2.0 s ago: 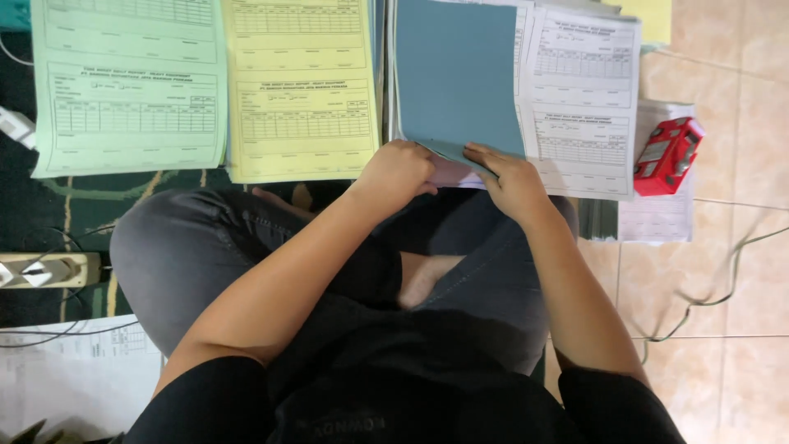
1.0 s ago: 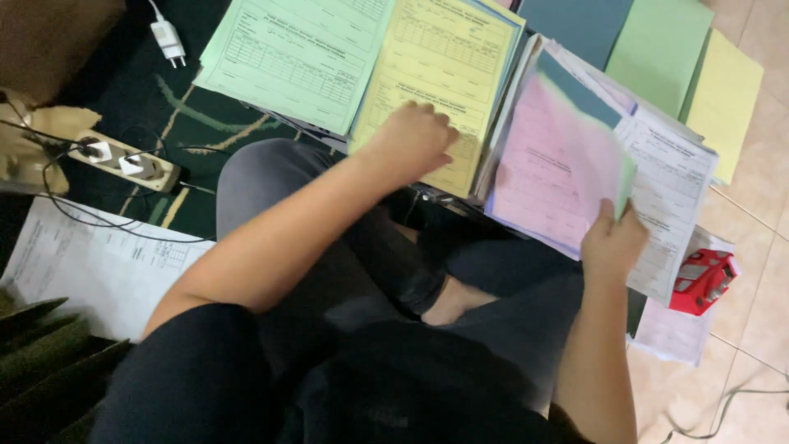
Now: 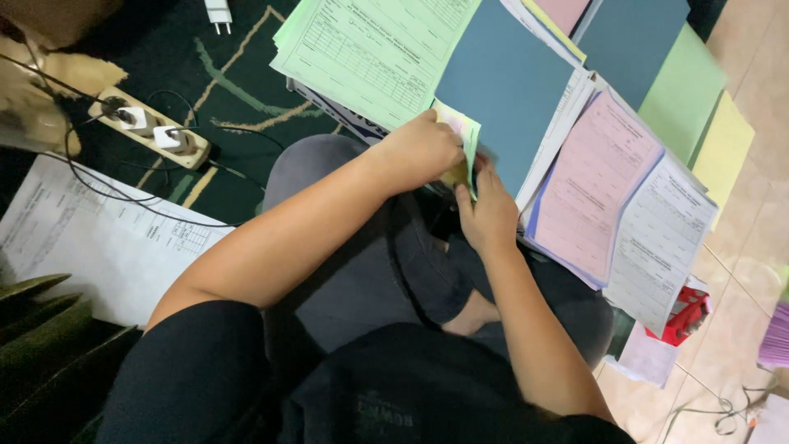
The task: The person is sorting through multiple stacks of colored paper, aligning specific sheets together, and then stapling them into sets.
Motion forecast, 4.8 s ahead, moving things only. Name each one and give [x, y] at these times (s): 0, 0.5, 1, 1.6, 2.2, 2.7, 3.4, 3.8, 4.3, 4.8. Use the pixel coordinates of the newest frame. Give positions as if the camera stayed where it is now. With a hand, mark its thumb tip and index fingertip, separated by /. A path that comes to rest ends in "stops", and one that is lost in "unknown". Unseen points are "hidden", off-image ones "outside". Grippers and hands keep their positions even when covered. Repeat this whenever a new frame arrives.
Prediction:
bundle of colored forms with blue cover: [508, 99] [560, 38] [420, 20] [417, 18] [424, 33] [431, 30] [686, 208] [716, 280] [689, 268] [771, 271]
left hand: [439, 160]/[440, 158] [335, 110]/[340, 77] [329, 105]/[335, 86] [321, 82]/[331, 76] [334, 68]/[335, 66] [317, 61]/[323, 51] [645, 293]/[669, 279] [618, 328]/[620, 310] [631, 311]/[623, 309] [579, 267]/[571, 247]
right hand: [463, 182]/[477, 162] [571, 80]/[582, 56] [394, 89]/[390, 80] [380, 96]/[387, 99] [383, 101]/[387, 97] [386, 102]/[392, 92] [716, 246]/[741, 235] [728, 323]/[717, 298] [657, 333]/[652, 314] [751, 320]/[771, 296]

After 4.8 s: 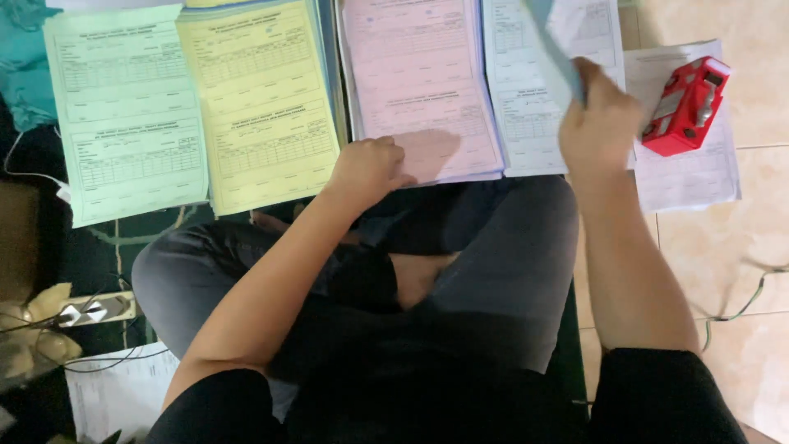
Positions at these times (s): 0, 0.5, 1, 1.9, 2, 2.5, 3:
bundle of colored forms with blue cover: [557, 37] [394, 77] [394, 73] [388, 76] [402, 74] [239, 86] [242, 92]
left hand: [410, 178]/[390, 166] [391, 191]/[380, 180] [388, 181]/[380, 172] [358, 161]/[358, 166] [303, 164]/[296, 159] [270, 216]/[251, 188] [268, 213]/[252, 185]
right hand: [586, 102]/[578, 62] [439, 155]/[416, 142] [422, 153]/[421, 145] [437, 153]/[433, 138] [444, 140]/[473, 151] [300, 158]/[281, 146] [287, 178]/[280, 160]

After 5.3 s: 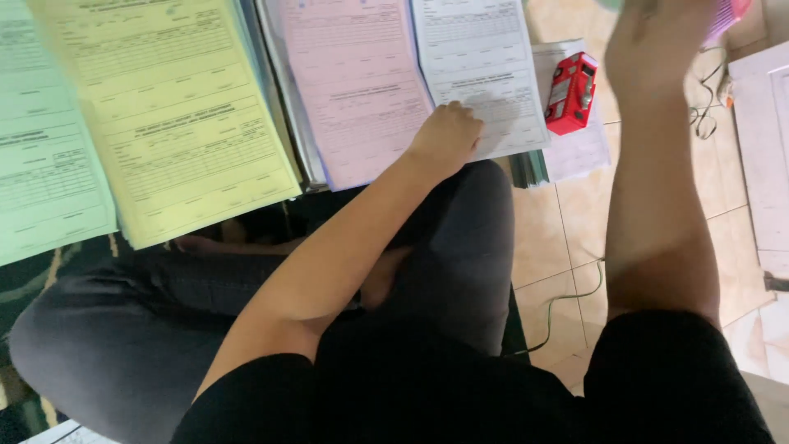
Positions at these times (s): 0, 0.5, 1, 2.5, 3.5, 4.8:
bundle of colored forms with blue cover: [653, 4] [483, 44] [496, 26] [354, 58] [143, 60] outside
left hand: [473, 136]/[468, 136] [462, 140]/[453, 148] [384, 140]/[376, 124] [358, 160]/[353, 154] [156, 194]/[156, 197] outside
right hand: outside [514, 128]/[500, 121] [543, 85]/[550, 88] [405, 147]/[391, 127] [229, 183]/[224, 141] [53, 200]/[20, 191]

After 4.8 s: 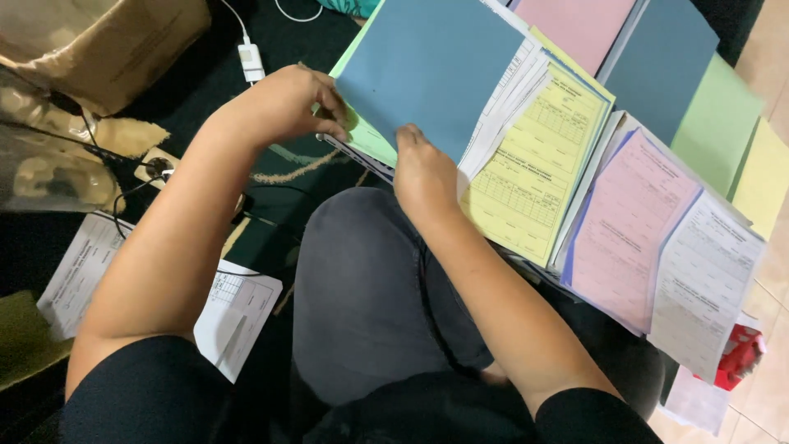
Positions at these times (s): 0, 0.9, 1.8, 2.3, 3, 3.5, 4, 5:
bundle of colored forms with blue cover: [438, 68] hidden [697, 292] [708, 285] [617, 215] [615, 219] [618, 229] [622, 218]
left hand: [337, 139]/[338, 126] [657, 339]/[666, 333] [630, 348]/[623, 332] [670, 328]/[685, 321] [552, 294]/[547, 277] [552, 278]/[548, 279] [557, 276]/[557, 285] [585, 279]/[583, 281]

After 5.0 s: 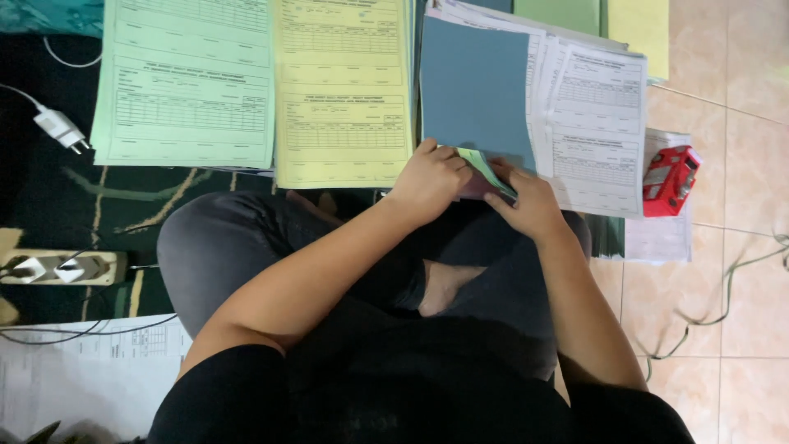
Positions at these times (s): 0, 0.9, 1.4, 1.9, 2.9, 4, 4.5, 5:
bundle of colored forms with blue cover: [481, 96] [333, 63] [375, 11] [149, 42] hidden [541, 102] [495, 101] [503, 79]
left hand: [463, 174]/[459, 177] [316, 178]/[305, 170] [181, 147]/[159, 120] [117, 171]/[115, 165] [593, 237]/[583, 221] [470, 219]/[461, 211] [472, 202]/[469, 202] [385, 181]/[374, 161]
right hand: [489, 195]/[491, 172] [365, 160]/[352, 143] [415, 43]/[421, 26] [177, 132]/[185, 127] unknown

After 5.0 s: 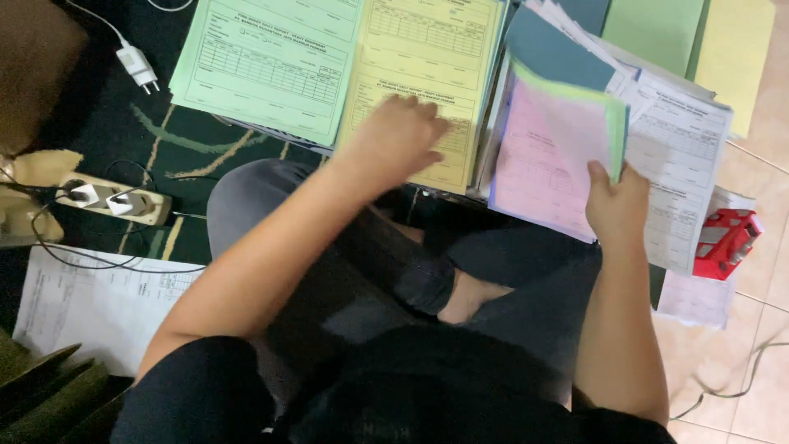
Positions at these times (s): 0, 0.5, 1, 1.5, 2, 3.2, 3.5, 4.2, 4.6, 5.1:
bundle of colored forms with blue cover: [570, 92] [419, 68] [513, 1] [317, 17] [305, 22] [323, 19] [328, 19] [327, 20] [314, 22] [386, 8]
left hand: [442, 160]/[436, 139] [368, 170]/[358, 162] [275, 109]/[271, 67] [230, 107]/[236, 101] [229, 106]/[226, 111] [215, 82]/[193, 46] [214, 91]/[203, 58] [219, 84]/[208, 60] [207, 71]/[169, 23] [336, 91]/[322, 41]
right hand: [591, 167]/[599, 165] [423, 164]/[414, 145] [527, 29]/[537, 11] [312, 101]/[301, 87] [287, 123]/[291, 93] [310, 88]/[321, 92] [308, 87]/[315, 78] [307, 85]/[315, 74] [300, 95]/[305, 83] [407, 77]/[415, 80]

